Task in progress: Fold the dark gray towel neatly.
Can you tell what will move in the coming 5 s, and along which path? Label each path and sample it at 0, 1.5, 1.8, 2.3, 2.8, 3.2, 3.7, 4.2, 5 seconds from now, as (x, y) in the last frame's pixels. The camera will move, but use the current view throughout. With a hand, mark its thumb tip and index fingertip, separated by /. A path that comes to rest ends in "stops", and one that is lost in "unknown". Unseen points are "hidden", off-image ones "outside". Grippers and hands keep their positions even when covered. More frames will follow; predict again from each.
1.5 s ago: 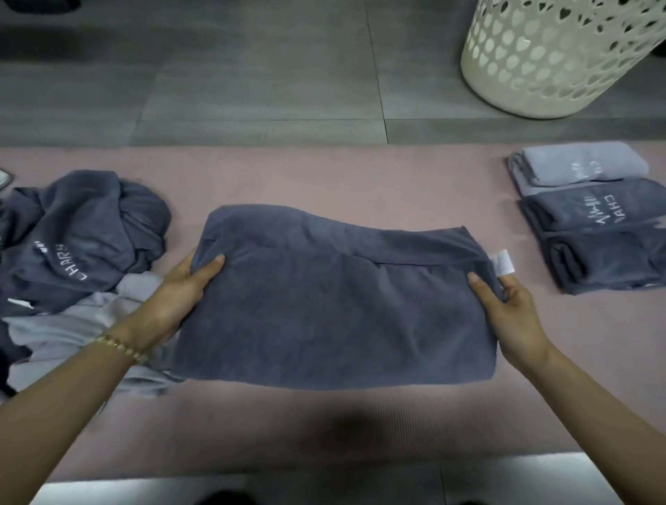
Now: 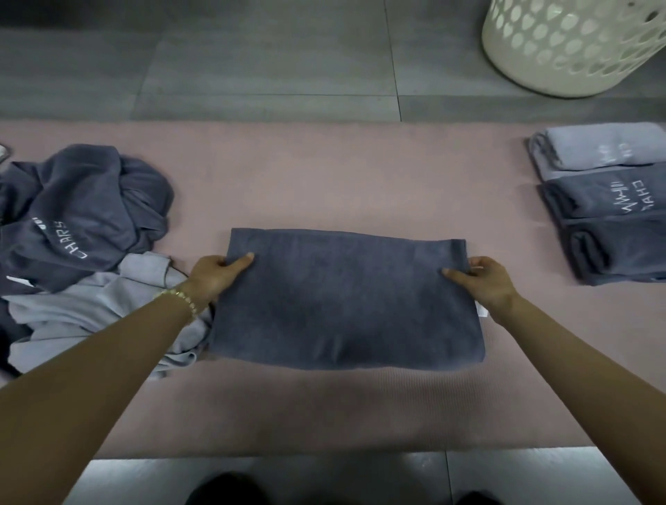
dark gray towel: (347, 299) (348, 297) (348, 297) (346, 297) (408, 301) (420, 299) (414, 303) (417, 300) (378, 273)
left hand: (254, 254)/(246, 270) (296, 279)/(284, 249) (303, 323)/(303, 290) (264, 288)/(251, 282) (373, 264)/(364, 234) (410, 307)/(395, 264) (433, 261)/(406, 227) (426, 284)/(408, 272) (309, 252)/(289, 232)
right hand: (442, 270)/(453, 269) (407, 289)/(412, 269) (400, 335)/(401, 301) (399, 333)/(399, 298) (452, 269)/(424, 287) (460, 285)/(463, 284) (440, 324)/(469, 311) (454, 329)/(450, 312) (441, 291)/(448, 281)

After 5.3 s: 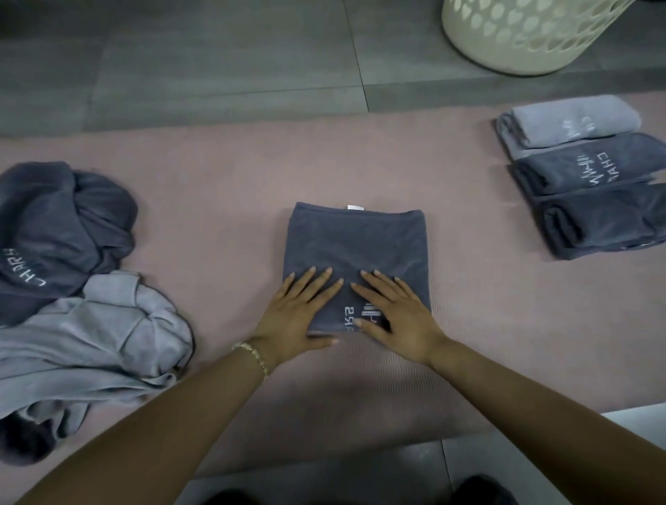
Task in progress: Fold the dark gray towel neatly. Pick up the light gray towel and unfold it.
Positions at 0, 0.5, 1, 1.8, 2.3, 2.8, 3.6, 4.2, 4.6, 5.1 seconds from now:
dark gray towel: (356, 271) (356, 288) (359, 285) (353, 291) (525, 250) outside outside outside stops
light gray towel: (99, 344) (99, 344) (99, 344) (99, 344) (99, 344) (99, 344) (99, 344) (99, 344) (99, 344) outside
left hand: (336, 347)/(338, 281) (331, 295)/(310, 301) (317, 253)/(293, 233) (339, 276)/(342, 293) (469, 237)/(460, 239) (538, 252)/(520, 220) (524, 273)/(512, 237) (371, 203)/(359, 171) (99, 312)/(80, 293) (94, 331)/(87, 320)
right hand: (357, 318)/(355, 279) (378, 314)/(385, 310) (384, 266)/(391, 261) (372, 274)/(375, 283) (479, 259)/(447, 256) outside (639, 281)/(640, 291) (496, 199)/(525, 163) (221, 274)/(231, 241) (127, 350)/(141, 344)

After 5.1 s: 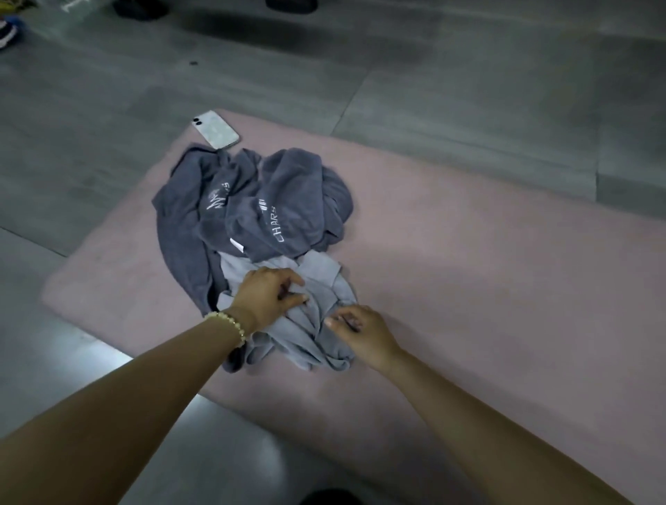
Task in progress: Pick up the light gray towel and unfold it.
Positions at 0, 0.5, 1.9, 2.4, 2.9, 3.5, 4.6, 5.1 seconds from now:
light gray towel: (300, 314) (353, 295) hidden hidden outside (636, 436) (605, 425) (534, 394)
left hand: (308, 295)/(301, 283) (399, 240)/(399, 225) unknown
right hand: (324, 323)/(331, 322) (415, 242)/(395, 253) unknown

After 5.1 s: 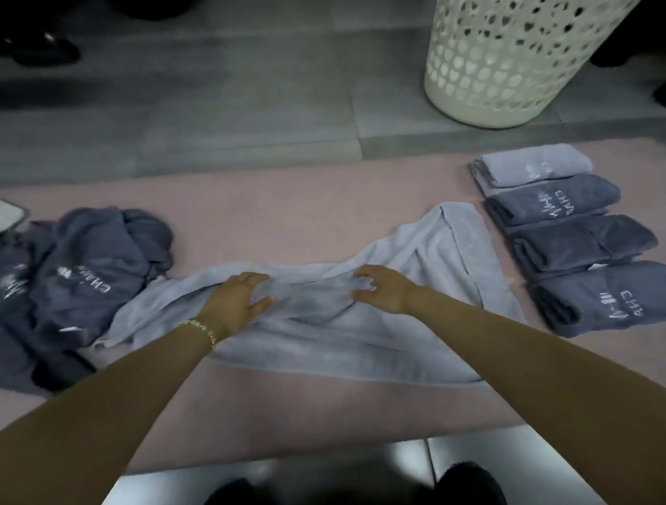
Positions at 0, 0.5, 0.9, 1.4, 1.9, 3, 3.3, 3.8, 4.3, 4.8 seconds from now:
light gray towel: (338, 318) (332, 301) (281, 329) (253, 288) (290, 289) (298, 323) (351, 309) (364, 310) (389, 309) (404, 315)
left hand: (269, 301)/(266, 278) (176, 312)/(161, 296) (151, 311)/(167, 334) (53, 164)/(35, 159) (153, 324)/(142, 343) (253, 271)/(267, 278) (321, 278)/(322, 261) (336, 285)/(328, 280) (416, 228)/(405, 240) (480, 275)/(474, 259)
right hand: (346, 291)/(351, 274) (226, 301)/(241, 265) (175, 304)/(183, 319) (174, 162)/(180, 162) (189, 338)/(207, 329) (289, 254)/(260, 278) (363, 284)/(345, 305) (379, 304)/(373, 321) (437, 295)/(451, 318) (509, 333)/(515, 345)

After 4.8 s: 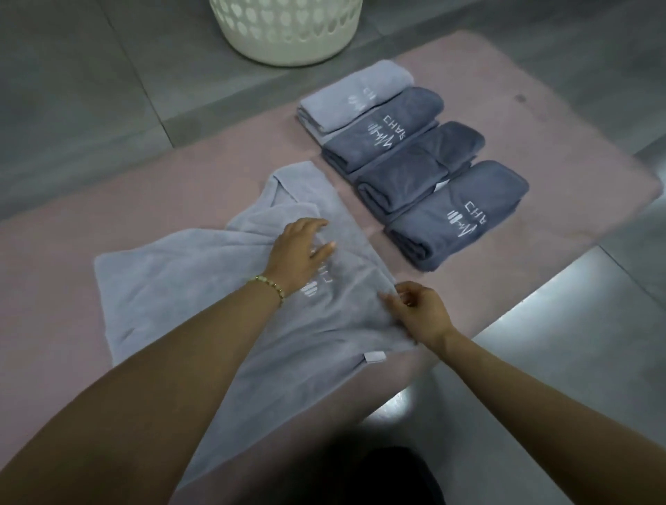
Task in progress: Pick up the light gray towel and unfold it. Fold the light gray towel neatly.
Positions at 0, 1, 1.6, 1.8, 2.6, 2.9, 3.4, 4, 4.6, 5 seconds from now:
light gray towel: (265, 323) (271, 295) (254, 310) (253, 321) (257, 323) (257, 318) (258, 317) outside hidden (52, 372)
left hand: (331, 244)/(324, 226) (291, 158)/(273, 189) (224, 165)/(239, 182) (240, 182)/(270, 200) (280, 205)/(259, 233) (279, 179)/(256, 210) (260, 134)/(246, 174) unknown
right hand: (380, 293)/(389, 303) (322, 191)/(327, 200) (272, 182)/(280, 190) (257, 197)/(261, 200) (270, 188)/(269, 183) (345, 226)/(348, 217) (380, 322)/(395, 320) (83, 10)/(249, 128) unknown

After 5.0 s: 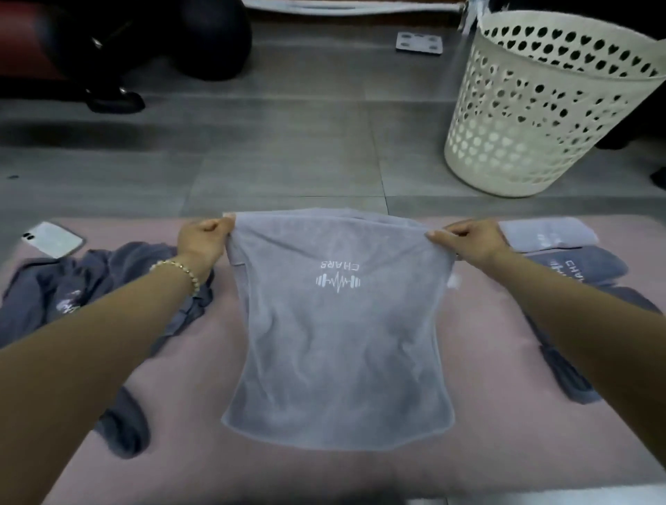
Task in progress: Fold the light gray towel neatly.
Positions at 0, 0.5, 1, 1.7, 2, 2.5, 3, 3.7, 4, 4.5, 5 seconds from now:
light gray towel: (339, 328) (338, 337) (339, 337) (336, 330) (336, 338) (337, 339) (336, 291) (336, 289) (340, 296) (334, 379) (337, 365)
left hand: (229, 214)/(232, 235) (260, 266)/(238, 260) (274, 347)/(271, 351) (271, 365)/(269, 363) (256, 391)/(247, 397) (246, 402)/(247, 409) (247, 299)/(233, 299) (283, 278)/(267, 287) (271, 265)/(276, 262) (266, 363)/(254, 333) (248, 335)/(258, 334)
right hand: (427, 233)/(433, 241) (409, 267)/(419, 258) (410, 345)/(418, 345) (421, 376)/(422, 378) (431, 399)/(446, 393) (442, 399)/(447, 406) (426, 290)/(427, 296) (395, 268)/(399, 279) (409, 263)/(404, 261) (413, 361)/(415, 338) (416, 341)/(410, 338)

